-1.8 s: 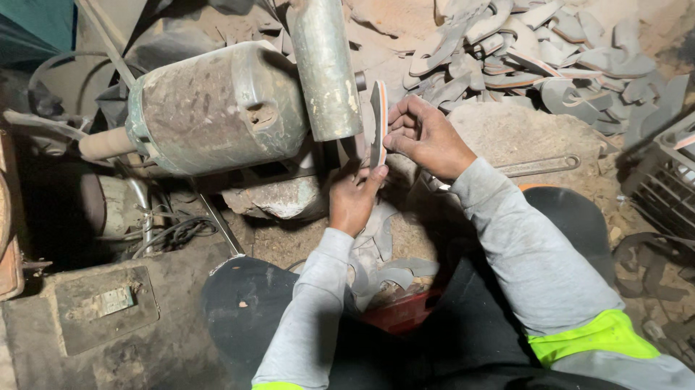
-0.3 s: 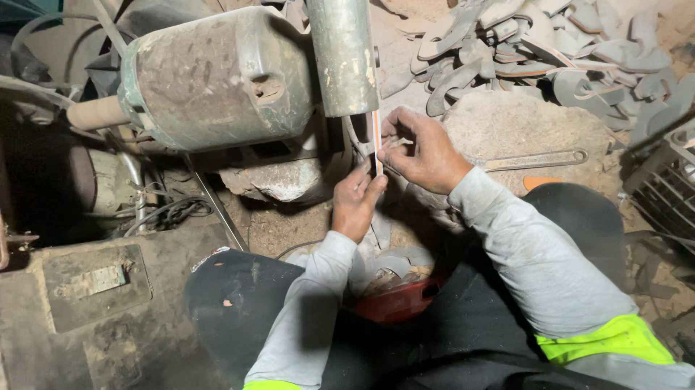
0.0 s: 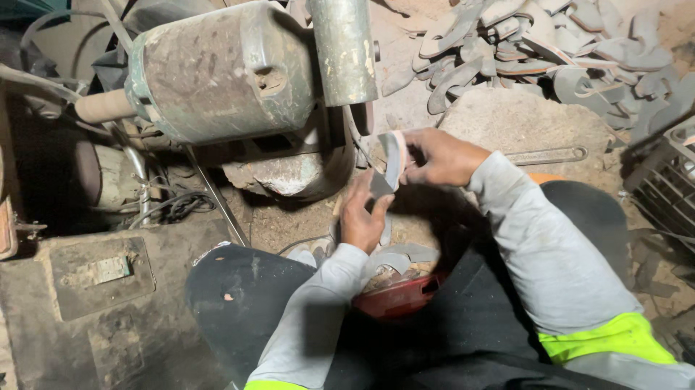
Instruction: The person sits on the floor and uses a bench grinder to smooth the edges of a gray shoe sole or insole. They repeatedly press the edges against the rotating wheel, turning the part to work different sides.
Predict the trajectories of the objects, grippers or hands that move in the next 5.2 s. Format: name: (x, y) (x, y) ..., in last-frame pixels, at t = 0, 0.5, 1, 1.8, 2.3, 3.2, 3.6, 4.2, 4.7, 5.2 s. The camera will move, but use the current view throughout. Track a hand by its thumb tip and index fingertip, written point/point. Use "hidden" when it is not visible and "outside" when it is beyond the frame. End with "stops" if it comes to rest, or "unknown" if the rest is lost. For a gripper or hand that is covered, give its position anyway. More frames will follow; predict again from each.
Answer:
curved gray sole piece with orange-striped edge: (391, 165) (375, 122) (384, 126) (409, 141) (379, 129) (375, 113) (370, 115) (389, 158) (379, 141) (394, 134)
left hand: (388, 200)/(368, 171) (383, 165)/(377, 147) (386, 173)/(373, 143) (399, 178)/(379, 146) (388, 180)/(381, 153) (378, 153)/(378, 143) (374, 151)/(377, 147) (378, 193)/(362, 164) (393, 192)/(386, 163) (399, 178)/(384, 145)
right hand: (407, 181)/(394, 165) (382, 131)/(382, 111) (388, 147)/(393, 123) (427, 136)/(409, 112) (381, 136)/(385, 119) (376, 113)/(378, 88) (372, 112)/(378, 86) (406, 165)/(384, 141) (386, 154)/(389, 137) (415, 126)/(412, 113)

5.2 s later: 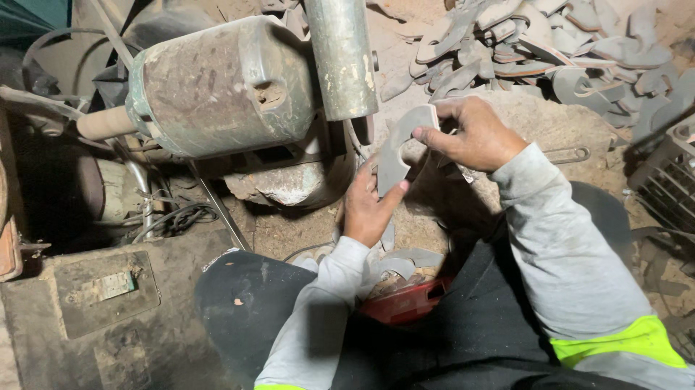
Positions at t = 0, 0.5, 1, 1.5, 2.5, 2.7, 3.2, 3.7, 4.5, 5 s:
curved gray sole piece with orange-striped edge: (395, 144) (381, 123) (370, 126) (373, 123) (379, 133) (371, 128) (376, 159) (370, 139) (378, 160) (383, 165)
left hand: (402, 188)/(385, 155) (389, 168)/(388, 145) (378, 165)/(378, 140) (379, 164)/(382, 147) (389, 174)/(384, 158) (381, 167)/(381, 153) (389, 198)/(382, 175) (382, 176)/(381, 150) (387, 194)/(390, 177) (400, 202)/(371, 178)
right hand: (416, 135)/(413, 122) (382, 136)/(385, 116) (373, 131)/(379, 114) (372, 132)/(378, 107) (385, 141)/(388, 119) (373, 130)/(378, 113) (379, 167)/(378, 152) (374, 135)/(382, 125) (381, 154)/(386, 149) (407, 173)/(396, 153)

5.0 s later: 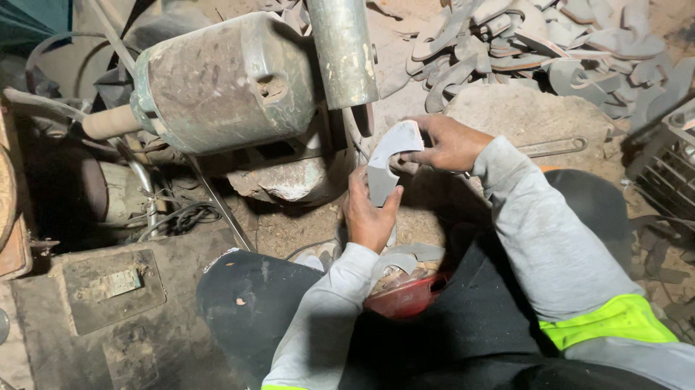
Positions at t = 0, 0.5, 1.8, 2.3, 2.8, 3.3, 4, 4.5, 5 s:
curved gray sole piece with orange-striped edge: (384, 154) (383, 157) (172, 351) hidden hidden hidden hidden hidden hidden
curved gray sole piece with orange-striped edge: hidden hidden hidden hidden (405, 130) (421, 128) (403, 108) (403, 120) (422, 135)
left hand: (401, 190)/(373, 167) (396, 194)/(373, 168) (190, 318)/(176, 315) (210, 312)/(205, 308) (409, 244)/(410, 213) (412, 168)/(411, 159) (393, 145)/(403, 147) (398, 156)/(407, 160) (447, 172)/(449, 170)
right hand: (408, 161)/(396, 142) (402, 152)/(392, 132) (391, 256)/(394, 247) (386, 273)/(374, 254) (409, 124)/(415, 117) (425, 107)/(413, 98) (393, 84)/(390, 75) (393, 92)/(390, 85) (409, 114)/(406, 115)

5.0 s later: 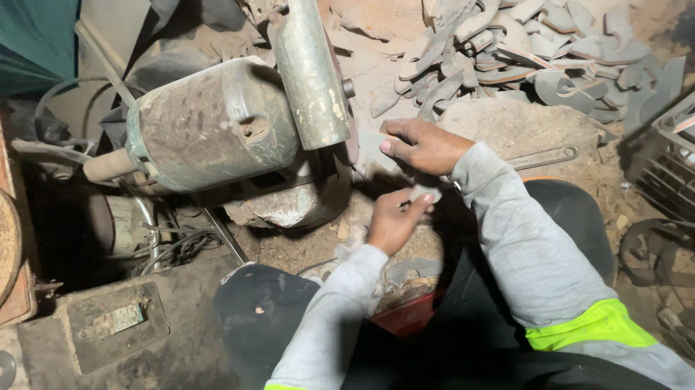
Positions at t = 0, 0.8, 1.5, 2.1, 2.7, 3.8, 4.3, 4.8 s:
curved gray sole piece with orange-striped edge: (400, 165) (386, 160) (372, 157) (374, 164) (368, 143) (369, 139) (381, 178) (400, 195)
left hand: (427, 198)/(430, 196) (435, 178)/(432, 189) (378, 201)/(358, 174) (395, 184)/(405, 177) (387, 162)/(399, 152) (388, 156)/(398, 145) (402, 208)/(399, 194) (387, 184)/(391, 194)
right hand: (383, 147)/(383, 147) (367, 137)/(372, 133) (376, 146)/(374, 134) (365, 132)/(369, 134) (354, 104)/(368, 111) (356, 109)/(369, 109) (381, 168)/(382, 155) (389, 196)/(380, 168)

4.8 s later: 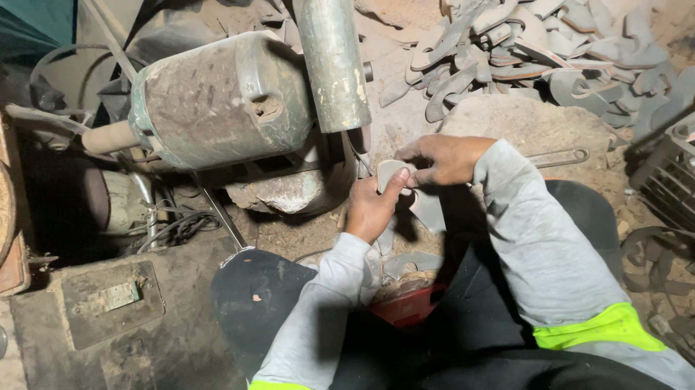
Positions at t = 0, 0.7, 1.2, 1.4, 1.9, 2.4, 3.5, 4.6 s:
curved gray sole piece with orange-striped edge: (415, 186) (413, 139) (408, 153) (421, 152) (407, 117) (430, 88) (381, 99) (422, 145)
left hand: (403, 174)/(405, 185) (444, 170)/(449, 186) (412, 183)/(401, 172) (435, 189)/(404, 164) (457, 142)/(459, 129) (446, 102)/(474, 92) (395, 151)/(393, 147) (436, 189)/(438, 180)
right hand: (404, 187)/(395, 158) (383, 104)/(394, 113) (414, 137)/(413, 138) (410, 127)/(421, 115) (401, 115)/(404, 109) (392, 102)/(403, 98) (380, 98)/(387, 93) (430, 141)/(420, 121)

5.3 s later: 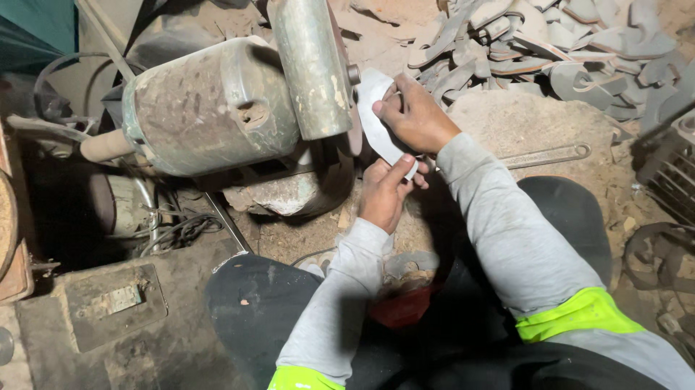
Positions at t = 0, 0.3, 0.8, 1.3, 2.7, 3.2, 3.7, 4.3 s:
curved gray sole piece with orange-striped edge: (378, 126) (372, 107) (378, 126) (408, 169) (426, 159) (402, 157) (391, 190) (378, 154)
left hand: (407, 157)/(416, 161) (393, 137)/(401, 141) (411, 159)/(416, 162) (455, 191)/(458, 189) (402, 194)/(406, 188) (399, 202)/(400, 203) (363, 175)/(375, 195) (388, 180)/(385, 162)
right hand: (376, 107)/(391, 102) (372, 84)/(387, 85) (375, 109)/(392, 103) (410, 165)/(399, 129) (422, 157)/(424, 142) (399, 142)/(386, 130) (417, 202)/(408, 187) (387, 157)/(382, 142)

